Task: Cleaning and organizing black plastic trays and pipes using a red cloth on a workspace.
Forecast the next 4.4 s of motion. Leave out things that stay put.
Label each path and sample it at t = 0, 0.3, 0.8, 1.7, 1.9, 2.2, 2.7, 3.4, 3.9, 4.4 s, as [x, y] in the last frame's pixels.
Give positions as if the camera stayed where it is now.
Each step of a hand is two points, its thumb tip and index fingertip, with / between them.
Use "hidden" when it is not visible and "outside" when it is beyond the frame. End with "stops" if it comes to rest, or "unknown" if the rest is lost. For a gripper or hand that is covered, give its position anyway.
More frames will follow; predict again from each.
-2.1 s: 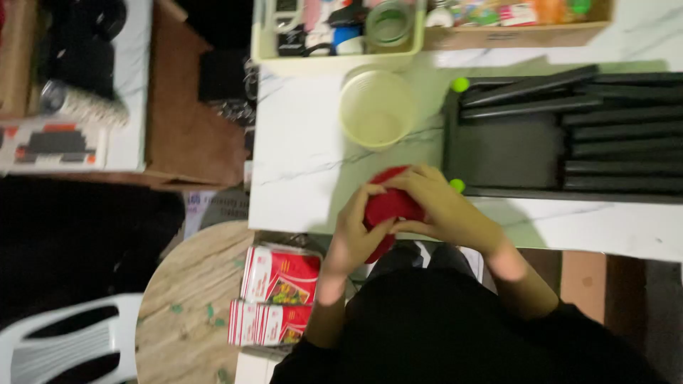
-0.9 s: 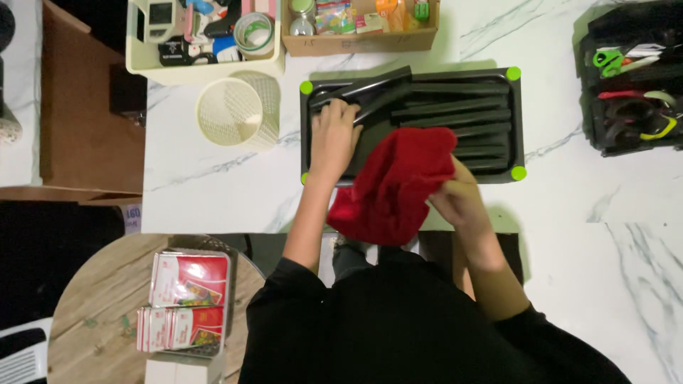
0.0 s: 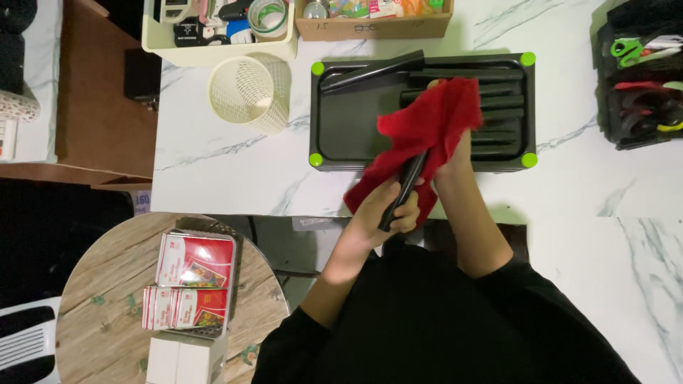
red cloth: [425, 137] [391, 146] [373, 152] [347, 173] [360, 166] [368, 167] [377, 152] [363, 138] [374, 129] [344, 146]
cream mesh cup: [245, 93] [245, 93] [245, 93] [245, 93] [245, 93] [289, 104] [276, 101] stops
black plastic pipe: [412, 176] [381, 167] [375, 137] [208, 77] [232, 88] [276, 102] [271, 93] stops
black plastic pipe: [372, 71] [372, 71] [372, 71] [372, 71] [372, 71] [372, 71] [374, 68] [408, 93] [348, 157] [365, 129]
left hand: [393, 185]/[419, 182] [387, 179]/[378, 159] [350, 204]/[324, 160] [218, 89]/[206, 75] [247, 99]/[226, 83] [279, 109]/[266, 93] [344, 108]/[346, 86] [353, 168]/[352, 137] [313, 162]/[342, 168] [327, 179]/[328, 163]
right hand: [458, 93]/[438, 88] [407, 111]/[405, 102] [392, 116]/[382, 115] [360, 139]/[347, 138] [377, 132]/[366, 129] [390, 131]/[377, 126] [412, 131]/[395, 115] [389, 108]/[385, 101] [401, 83]/[376, 77] [362, 112]/[359, 108]

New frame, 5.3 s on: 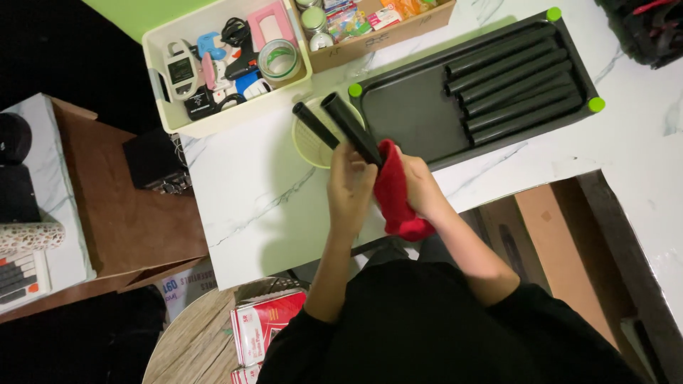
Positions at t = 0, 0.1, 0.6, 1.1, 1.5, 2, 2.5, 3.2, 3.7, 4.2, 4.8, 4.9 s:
red cloth: [394, 194] [395, 194] [431, 177] [469, 164] [489, 158] [614, 140] [644, 113] [606, 119] [611, 111] [568, 126] [473, 150] [463, 152]
black plastic pipe: [353, 130] [350, 134] [310, 118] [350, 131] stops
black plastic pipe: [525, 119] [525, 119] [525, 119] [525, 119] [525, 119] [525, 119] [517, 127] [544, 106] [564, 182] [526, 193] [454, 217] [447, 212]
left hand: [372, 168]/[363, 140] [368, 161]/[361, 147] [322, 134]/[301, 120] [444, 170]/[435, 139] [514, 108]/[509, 101] [533, 115]/[533, 94] [525, 148]/[531, 124] [542, 140]/[532, 123] [601, 172]/[596, 148] [520, 171]/[518, 156] [430, 200]/[421, 185] [420, 204]/[409, 186]
right hand: [395, 153]/[377, 170] [391, 157]/[379, 174] [445, 136]/[433, 136] [483, 128]/[471, 130] [499, 171]/[479, 163] [677, 123]/[640, 97] outside/[668, 78] [650, 116]/[621, 91] [653, 85]/[637, 64] [601, 90]/[575, 78] [493, 136]/[471, 129] [485, 143]/[462, 135]

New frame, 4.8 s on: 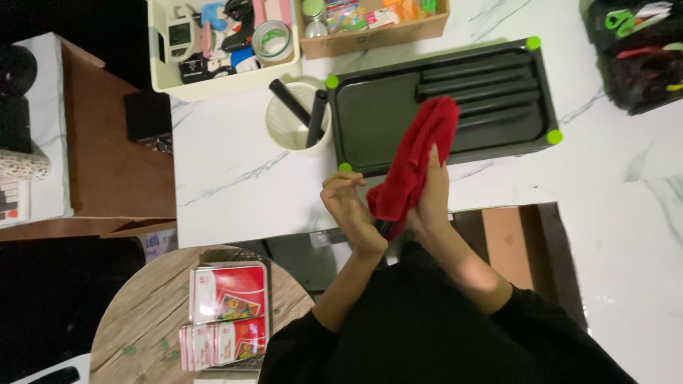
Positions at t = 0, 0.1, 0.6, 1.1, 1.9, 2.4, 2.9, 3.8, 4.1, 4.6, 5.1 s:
red cloth: [417, 160] [408, 160] [382, 168] [342, 169] [354, 168] [366, 164] [369, 163] [372, 165] [374, 165] [429, 152] [544, 161]
black plastic pipe: [292, 105] [292, 105] [292, 105] [292, 105] [292, 105] [292, 105] [292, 105] [306, 103] [312, 108] [286, 110] [286, 110]
black plastic pipe: [316, 118] [316, 118] [316, 118] [316, 118] [316, 118] [316, 118] [316, 118] [310, 106] [315, 114] [308, 135] [308, 135]
black plastic pipe: [387, 222] [382, 215] [384, 165] [350, 112] [274, 113] [276, 131] [281, 108] [306, 111] [313, 118] [274, 122] [274, 122]
black plastic pipe: [486, 115] [486, 115] [486, 115] [486, 115] [486, 115] [486, 115] [486, 115] [486, 115] [486, 115] [486, 115] [468, 136]
left hand: [352, 197]/[349, 182] [341, 199]/[338, 181] [337, 188]/[341, 181] [325, 156]/[305, 140] [267, 141]/[242, 114] [269, 143]/[281, 133] [305, 127]/[242, 76] [314, 106]/[307, 84] [333, 126]/[309, 80] [365, 127]/[366, 105] [438, 157]/[430, 140]
right hand: [435, 150]/[421, 140] [426, 154]/[411, 144] [393, 159]/[382, 155] [335, 165]/[328, 144] [362, 135]/[352, 132] [380, 131]/[372, 121] [382, 133]/[375, 122] [384, 134]/[378, 124] [390, 134]/[383, 121] [471, 139]/[448, 119] [592, 153]/[568, 128]

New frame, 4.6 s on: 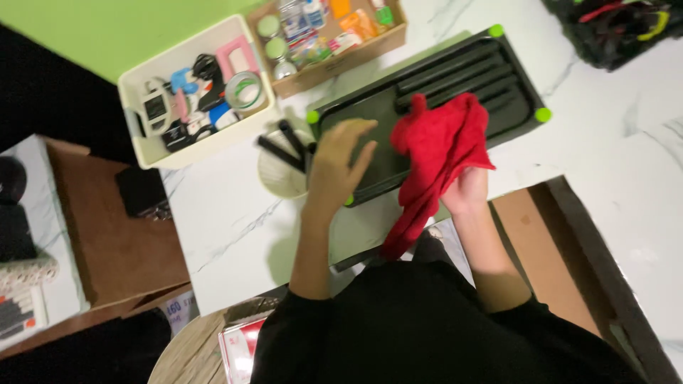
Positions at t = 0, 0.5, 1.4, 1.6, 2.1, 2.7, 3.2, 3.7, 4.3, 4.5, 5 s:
red cloth: [438, 155] [554, 139] [626, 98] [587, 102] [551, 125] [451, 163] [346, 208] [363, 192] [367, 191] [377, 188] [464, 161]
black plastic pipe: [493, 102] [462, 133] [544, 167] [531, 176] [538, 111] [430, 95] [286, 185] [279, 191] [287, 159] [291, 166] [301, 170]
black plastic pipe: [486, 91] [486, 91] [486, 91] [486, 91] [486, 91] [486, 91] [486, 91] [486, 91] [486, 91] [486, 91] [507, 102]
left hand: [373, 147]/[370, 125] [446, 157]/[435, 142] [538, 166]/[548, 200] [556, 176]/[558, 196] [530, 178]/[513, 158] [464, 188]/[424, 186] [311, 194]/[302, 180] [268, 220]/[246, 198] [289, 167]/[268, 142] [293, 166]/[274, 144] [413, 170]/[421, 149]
right hand: [478, 134]/[449, 119] [601, 121]/[570, 102] [649, 76]/[635, 83] [595, 82]/[581, 89] [549, 105]/[533, 99] [451, 136]/[434, 123] [326, 183]/[310, 179] [359, 162]/[351, 158] [363, 162]/[355, 159] [376, 155]/[367, 155] [508, 129]/[478, 115]

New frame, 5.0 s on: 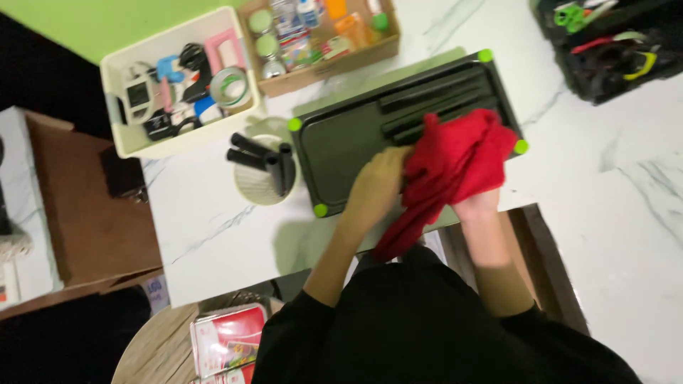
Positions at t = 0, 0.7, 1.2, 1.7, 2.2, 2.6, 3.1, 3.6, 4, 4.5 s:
red cloth: [450, 169] [536, 146] [569, 132] [554, 152] [548, 157] [445, 180] [369, 188] [349, 193] [347, 192] [352, 185]
black plastic pipe: [492, 142] [529, 132] [515, 199] [506, 186] [532, 151] [474, 117] [309, 156] [254, 181] [256, 187] [273, 150]
left hand: [398, 173]/[408, 152] [509, 177]/[498, 159] [528, 179]/[558, 198] [481, 174]/[483, 153] [477, 179]/[478, 160] [424, 186]/[408, 161] [335, 176]/[326, 160] [257, 222]/[239, 184] [251, 204]/[224, 189] [304, 155]/[238, 109]
right hand: [497, 140]/[469, 122] [558, 128]/[550, 117] [601, 118]/[573, 105] [580, 139]/[567, 125] [579, 127]/[534, 126] [443, 177]/[438, 165] [349, 157]/[330, 164] [344, 156]/[329, 174] [347, 159]/[333, 164] [353, 151]/[336, 158]

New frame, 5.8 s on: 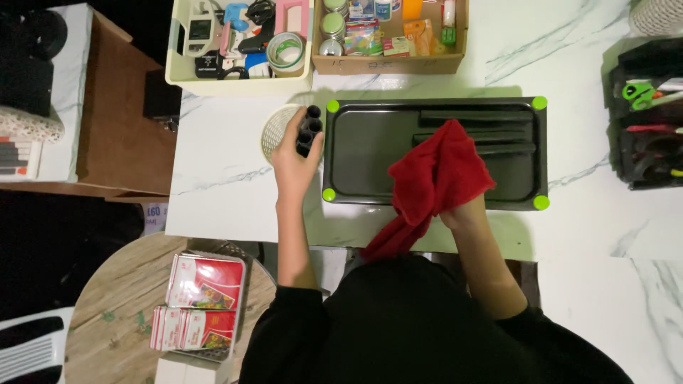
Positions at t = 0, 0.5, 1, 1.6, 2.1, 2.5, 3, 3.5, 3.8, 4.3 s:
red cloth: [435, 181] [464, 178] [553, 185] [484, 166] [468, 155] [420, 173] [348, 183] [332, 183] [355, 191] [356, 190]
black plastic pipe: [502, 148] [502, 148] [475, 159] [500, 159] [429, 219] [384, 207] [366, 126] [282, 134] [238, 121] [256, 149]
left hand: [320, 136]/[303, 109] [350, 148]/[346, 137] [454, 176]/[460, 153] [470, 206]/[461, 203] [427, 201]/[442, 211] [365, 204]/[357, 190] [328, 189]/[314, 159] [301, 165]/[296, 142] [255, 158]/[236, 122] [268, 156]/[249, 127]
right hand: [460, 149]/[441, 141] [500, 142]/[470, 135] [613, 168]/[581, 140] [510, 145]/[515, 127] [494, 134]/[475, 118] [438, 154]/[424, 141] [338, 181]/[340, 161] [320, 153]/[303, 157] [360, 166]/[351, 163] [370, 158]/[354, 158]

